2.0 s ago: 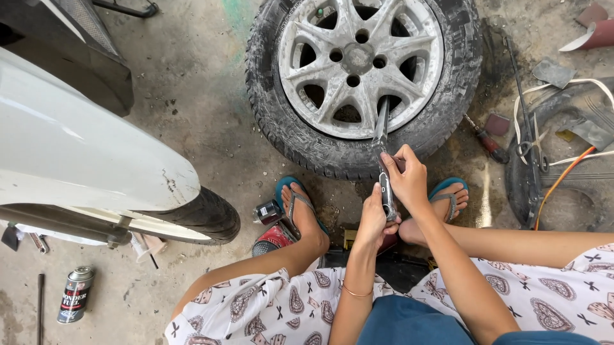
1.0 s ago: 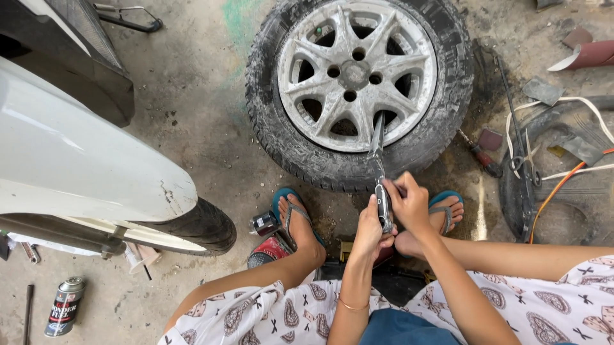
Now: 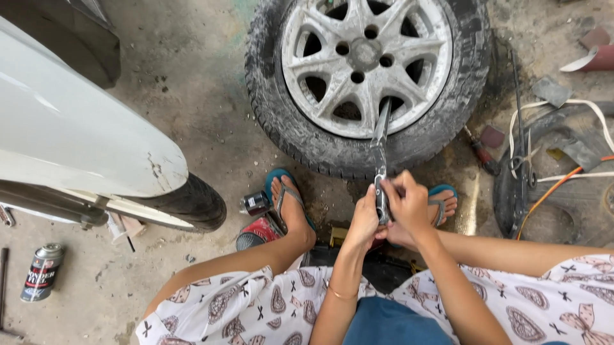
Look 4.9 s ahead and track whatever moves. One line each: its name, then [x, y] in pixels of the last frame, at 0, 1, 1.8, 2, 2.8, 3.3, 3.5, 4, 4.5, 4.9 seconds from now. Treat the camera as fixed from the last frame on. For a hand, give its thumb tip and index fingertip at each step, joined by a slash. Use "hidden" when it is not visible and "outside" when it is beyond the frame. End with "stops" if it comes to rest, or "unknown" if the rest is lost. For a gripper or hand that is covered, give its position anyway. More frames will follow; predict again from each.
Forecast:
small maroon sandpaper piece: [396, 190] [391, 179] [393, 154] [415, 169] [431, 200] [453, 200] [465, 201] [484, 213] [486, 212] [475, 203]
left hand: [372, 185]/[388, 208] [371, 186]/[388, 208] [372, 186]/[388, 206] [367, 186]/[386, 203] [419, 202]/[420, 200] [440, 202]/[443, 206] [447, 203]/[449, 200] [454, 207]/[459, 194] [474, 223]/[466, 202] [465, 210]/[457, 194]
right hand: [381, 177]/[394, 188] [377, 174]/[390, 183] [378, 148]/[389, 156] [414, 150]/[402, 167] [453, 187]/[437, 201] [466, 189]/[456, 187] [479, 196]/[484, 193] [496, 227]/[492, 230] [501, 213]/[501, 215] [490, 201]/[493, 203]

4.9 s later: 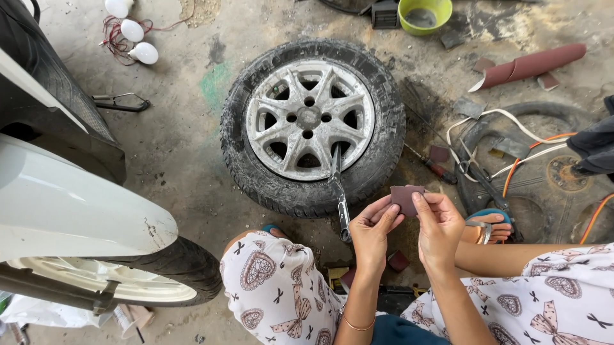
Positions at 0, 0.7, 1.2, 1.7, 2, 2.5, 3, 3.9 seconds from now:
small maroon sandpaper piece: [406, 199] [398, 204] [401, 203] [405, 203] [412, 201] [408, 204] [396, 219] [389, 236]
left hand: [399, 206]/[393, 197] [390, 200]/[383, 195] [393, 202]/[388, 199] [392, 204]/[390, 207] [399, 206]/[397, 214] [391, 205]/[389, 203] [379, 210]/[384, 223] [378, 214]/[374, 224]
right hand: [415, 195]/[419, 196] [406, 198]/[419, 199] [407, 193]/[429, 197] [413, 195]/[432, 202] [420, 194]/[439, 201] [419, 194]/[437, 193] [404, 210]/[409, 198] [402, 228]/[407, 234]

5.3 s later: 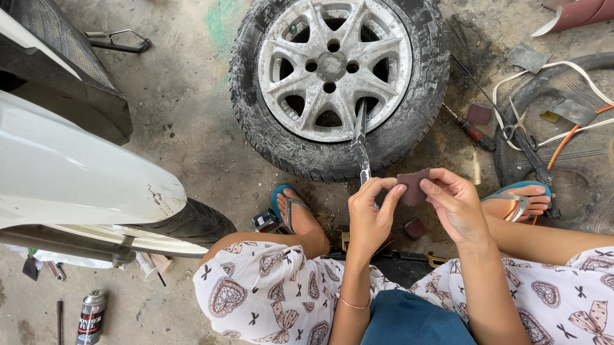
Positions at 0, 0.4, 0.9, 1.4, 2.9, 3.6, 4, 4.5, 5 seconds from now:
small maroon sandpaper piece: [413, 188] [414, 206] [406, 207] [408, 185] [395, 170] [376, 172] [375, 177] [374, 167] [375, 177]
left hand: [401, 185]/[403, 191] [410, 200]/[407, 204] [404, 199]/[379, 195] [414, 193]/[398, 170] [360, 177]/[356, 190] [357, 183]/[357, 167] [359, 181]/[364, 169] stops
right hand: [423, 181]/[419, 179] [417, 199]/[421, 199] [409, 214]/[415, 208] [404, 198]/[416, 169] [394, 168]/[395, 165] [372, 176]/[375, 173] [373, 178]/[378, 177] [370, 171]/[375, 170] [368, 177]/[374, 176]

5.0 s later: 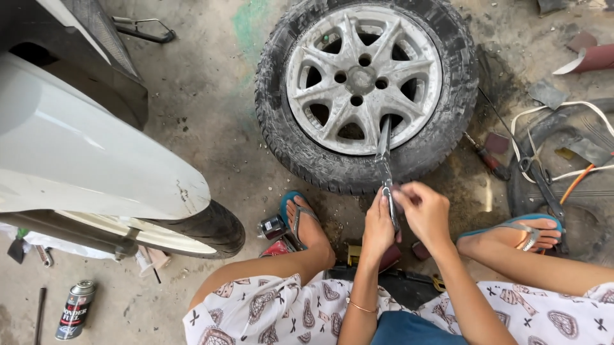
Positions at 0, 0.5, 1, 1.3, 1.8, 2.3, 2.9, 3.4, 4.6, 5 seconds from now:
small maroon sandpaper piece: [400, 195] [399, 197] [397, 174] [397, 187] [393, 197] [398, 189] [394, 182] [403, 188] [404, 196] [419, 184]
left hand: [386, 197]/[391, 183] [385, 196]/[390, 184] [387, 193]/[391, 179] [382, 193]/[389, 181] [381, 193]/[388, 182] [382, 194]/[389, 182] [383, 194]/[389, 184] [391, 187]/[390, 185] [392, 183]/[398, 189] [387, 183]/[397, 192]
right hand: [393, 193]/[398, 193] [391, 192]/[398, 192] [392, 181]/[399, 183] [390, 187]/[397, 191] [387, 192]/[393, 194] [389, 186]/[393, 190] [391, 186]/[396, 184] [401, 190]/[404, 192] [403, 190]/[408, 194] [416, 184]/[418, 187]

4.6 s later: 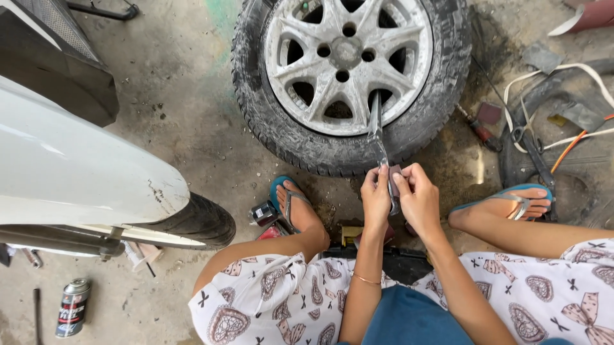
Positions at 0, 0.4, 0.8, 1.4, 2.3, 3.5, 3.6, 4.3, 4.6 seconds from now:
small maroon sandpaper piece: [395, 178] [411, 165] [399, 176] [385, 155] [387, 162] [395, 188] [394, 170] [394, 172] [395, 177]
right hand: [394, 173]/[399, 177] [407, 165]/[410, 168] [394, 172]/[398, 172] [386, 156]/[390, 159] [391, 164]/[396, 169] [393, 182]/[397, 188] [391, 170]/[396, 176] [394, 174]/[398, 179] [394, 175]/[398, 180]

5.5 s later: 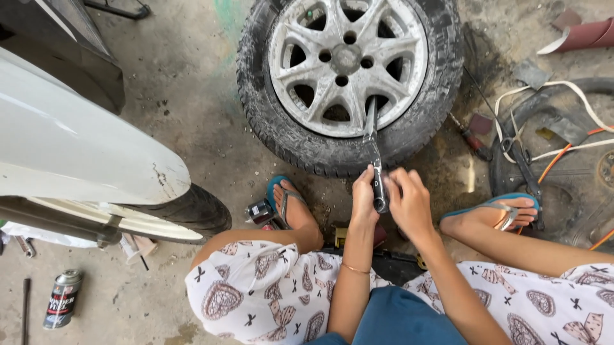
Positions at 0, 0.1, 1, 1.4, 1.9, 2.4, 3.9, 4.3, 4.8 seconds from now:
small maroon sandpaper piece: [387, 179] [389, 177] [383, 175] [381, 178] [380, 159] [381, 188] [387, 192] [391, 181] [392, 182]
left hand: [370, 167]/[379, 172] [372, 167]/[380, 173] [371, 166]/[378, 174] [372, 165]/[379, 174] [368, 178]/[381, 185] [368, 178]/[380, 185] [371, 171]/[391, 164] stops
right hand: [385, 181]/[392, 184] [388, 176]/[392, 181] [382, 174]/[388, 176] [381, 174]/[387, 176] [379, 162]/[387, 161] [381, 181]/[385, 182] [387, 190]/[392, 193] [388, 188]/[394, 191] [389, 180]/[393, 184]

